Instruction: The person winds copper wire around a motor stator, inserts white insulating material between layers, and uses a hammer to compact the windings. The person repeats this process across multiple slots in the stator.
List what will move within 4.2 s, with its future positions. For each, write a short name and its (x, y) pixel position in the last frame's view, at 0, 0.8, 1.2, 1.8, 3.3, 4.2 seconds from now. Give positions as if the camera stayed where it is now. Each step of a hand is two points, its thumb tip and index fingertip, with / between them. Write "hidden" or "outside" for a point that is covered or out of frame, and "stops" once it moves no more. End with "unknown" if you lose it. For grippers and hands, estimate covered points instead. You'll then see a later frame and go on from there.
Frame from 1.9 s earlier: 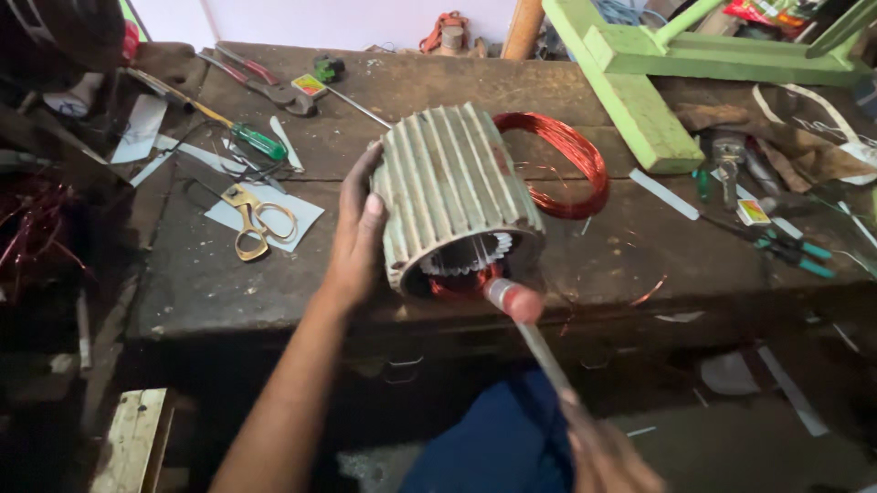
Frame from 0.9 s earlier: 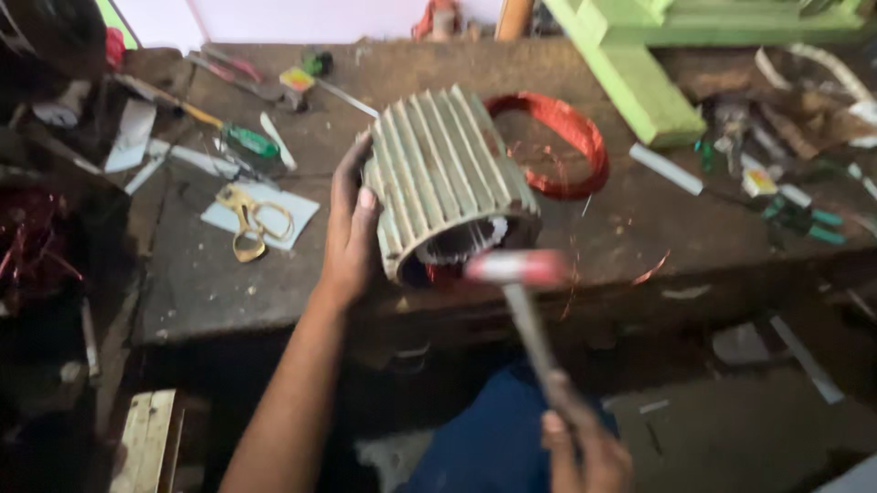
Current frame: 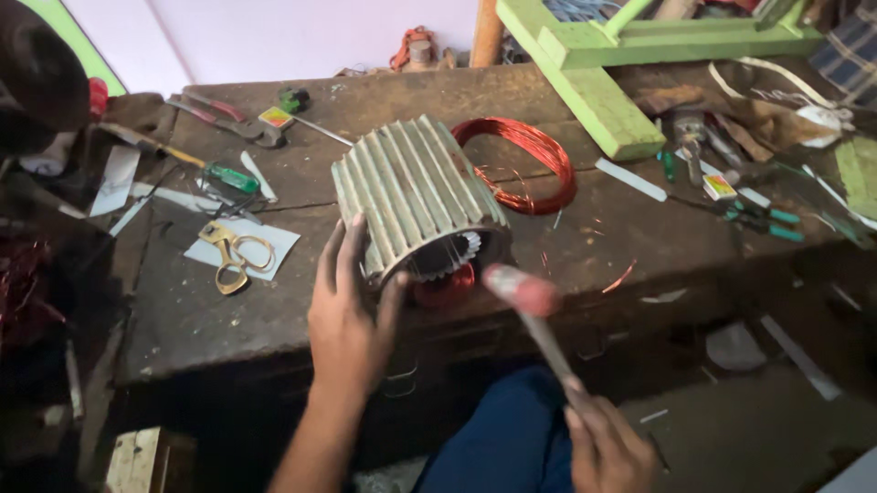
ribbed grey motor stator: (419, 205) (353, 208) (358, 207) (380, 227) (401, 225) (389, 214)
red-headed mallet with steel handle: (548, 345) (685, 330) (645, 332) (467, 321) (700, 241) (700, 241)
copper wire coil: (517, 164) (517, 164) (517, 164) (517, 164) (514, 166) (740, 232)
left hand: (400, 280)/(353, 221) (275, 123)/(292, 107) (426, 266)/(422, 185) (386, 96)/(320, 102) (361, 120)/(342, 139) (592, 315)/(593, 272)
right hand: (571, 410)/(568, 392) (686, 401)/(699, 375) (653, 404)/(655, 376) (519, 382)/(513, 362) (506, 214)/(514, 194) (857, 268)/(782, 251)

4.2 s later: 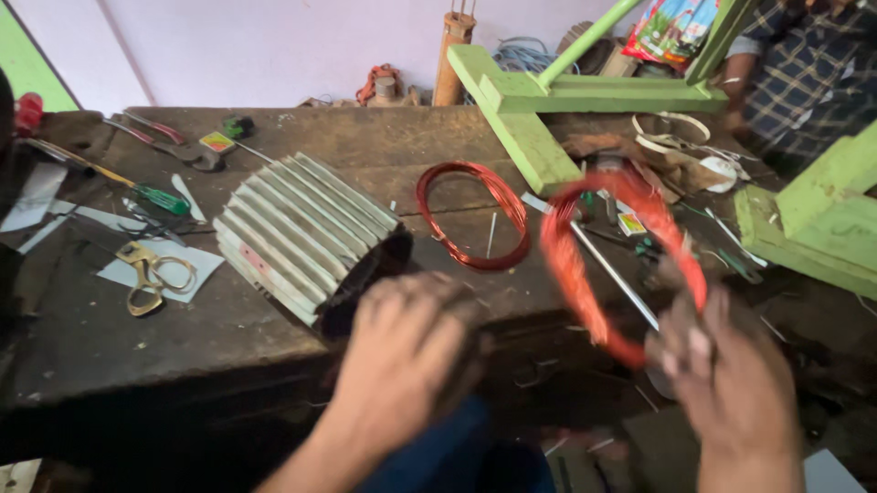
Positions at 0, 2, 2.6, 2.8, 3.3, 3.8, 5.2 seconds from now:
copper wire coil: (623, 267) hidden (398, 452) (402, 447) (425, 460) (426, 466) (415, 394)
left hand: (482, 342)/(480, 301) outside (398, 457)/(414, 457) (432, 465)/(432, 416) (426, 485)/(434, 415) (395, 461)/(418, 457) (421, 412)/(440, 367)
right hand: (724, 302)/(670, 285) outside/(374, 449) (443, 441)/(426, 412) (445, 429)/(426, 398) (500, 469)/(492, 454) outside/(498, 473) (399, 468)/(407, 430)

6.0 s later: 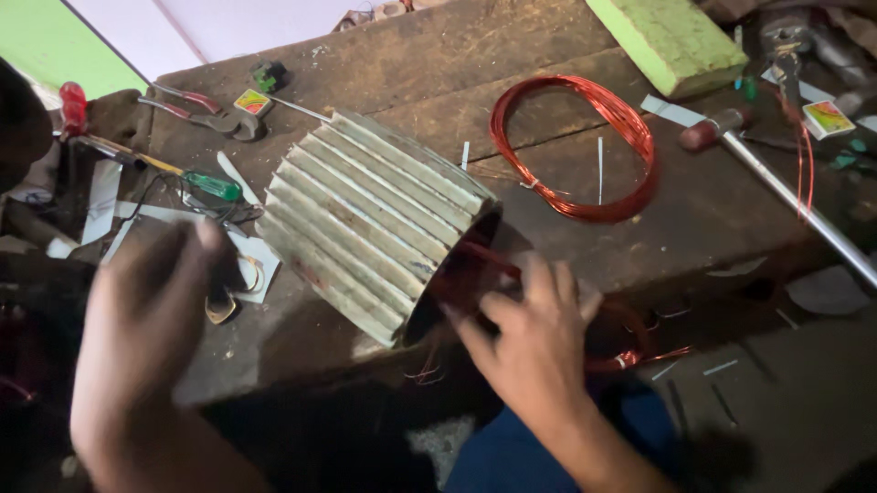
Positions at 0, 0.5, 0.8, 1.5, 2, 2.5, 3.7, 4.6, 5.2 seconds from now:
copper wire coil: (555, 308) (564, 325) (575, 332) (572, 335) (566, 333) (565, 348) (502, 286) (511, 292) (513, 301)
left hand: (213, 234)/(228, 263) (320, 212)/(341, 185) unknown
right hand: (456, 320)/(484, 311) (448, 325)/(467, 306) (441, 334)/(462, 299) (446, 324)/(454, 284) (440, 305)/(438, 271) (441, 346)/(466, 329) (447, 343)/(474, 317) (440, 348)/(444, 331) (462, 358)/(447, 338)

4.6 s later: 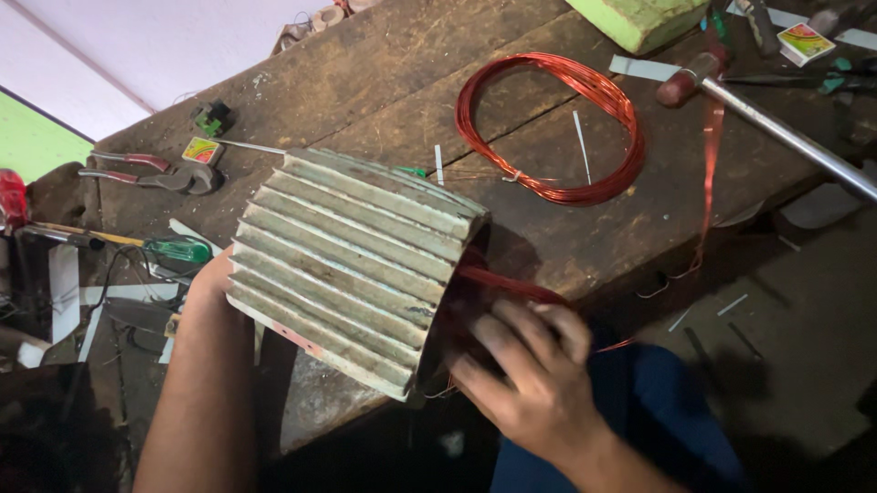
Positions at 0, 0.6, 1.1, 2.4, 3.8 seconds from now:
right hand: (453, 369)/(453, 352) (478, 372)/(458, 355) (478, 376)/(458, 353) (453, 358)/(446, 334) (485, 375)/(462, 343)

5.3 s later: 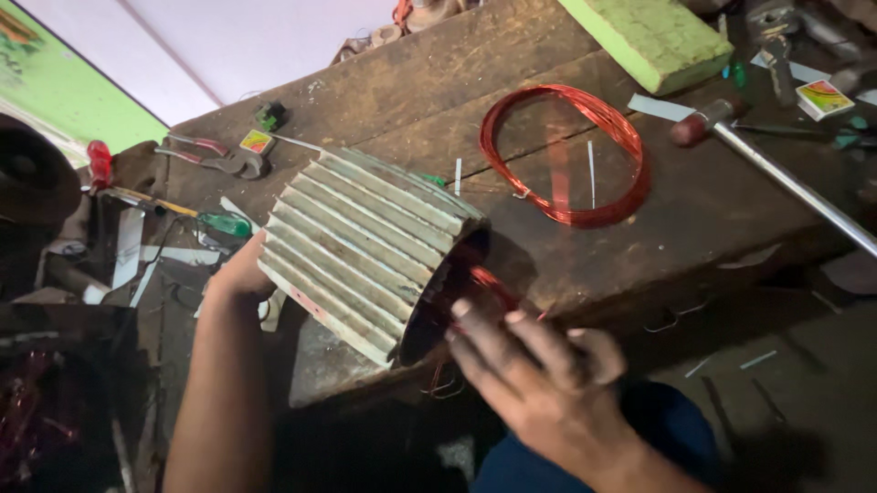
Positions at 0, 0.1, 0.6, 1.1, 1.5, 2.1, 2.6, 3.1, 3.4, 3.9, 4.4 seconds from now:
ribbed grey motor stator: (370, 255) (368, 255) (357, 259) (333, 264) (324, 275) (326, 277) (323, 279) (355, 267) (358, 257) (348, 254) (336, 267)
copper wire coil: (482, 290) (479, 289) (443, 291) (422, 295) (416, 312) (426, 324) (444, 335) (457, 306) (463, 296) (449, 300) (442, 312)
long green-handled screwdriver: (343, 155) (343, 155) (343, 155) (343, 155) (343, 155) (343, 155) (343, 155) (363, 164) (394, 161) (760, 390) (541, 354)
left hand: (308, 241)/(320, 221) (304, 241)/(316, 225) (271, 225)/(282, 209) (268, 251)/(284, 240) (254, 271)/(265, 259) (257, 276)/(272, 265) (261, 278)/(272, 265) (300, 258)/(313, 245) (304, 239)/(331, 232) (295, 258)/(309, 247) (284, 267)/(296, 254)
right hand: (479, 371)/(462, 343) (504, 363)/(474, 338) (431, 355)/(427, 342) (430, 351)/(432, 331) (424, 359)/(429, 352) (438, 372)/(445, 349) (455, 380)/(454, 353) (448, 195)/(444, 183) (459, 183)/(464, 161) outside/(873, 368) (717, 425)/(602, 414)

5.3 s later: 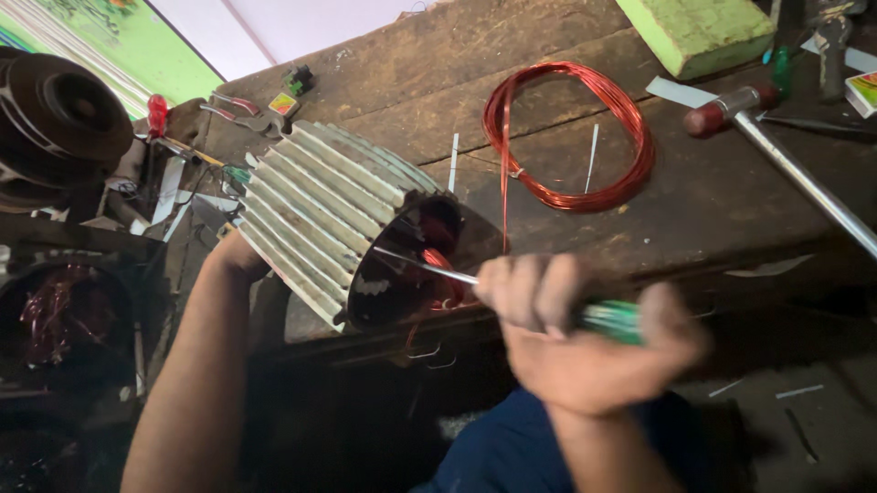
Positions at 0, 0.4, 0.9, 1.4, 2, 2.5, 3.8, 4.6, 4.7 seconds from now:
ribbed grey motor stator: (345, 226) (349, 223) (356, 214) (343, 213) (357, 208) stops
long green-handled screwdriver: (507, 289) (579, 341) (560, 384) (596, 262) (512, 197) stops
brass-handled scissors: (226, 230) (226, 230) (226, 230) (230, 234) (235, 238) (305, 289) (393, 396) (320, 364) (261, 318)
white insulating paper sheet: (226, 242) (226, 242) (226, 242) (241, 238) (259, 234) (302, 279) (303, 327) (301, 311) (258, 286)
left hand: (301, 222)/(317, 211) (302, 217)/(319, 211) (313, 209)/(330, 200) (302, 195)/(307, 170) (241, 270)/(228, 245) (313, 327)/(306, 294) (273, 346)/(299, 347) (269, 328)/(277, 313) (234, 298)/(227, 292)
right hand: (675, 300)/(574, 331) (794, 370)/(686, 398) (781, 466)/(683, 464) (748, 307)/(689, 300) (277, 304)/(266, 276) (342, 329)/(345, 323) (424, 470)/(437, 459) (337, 413)/(354, 419) (271, 361)/(291, 369)

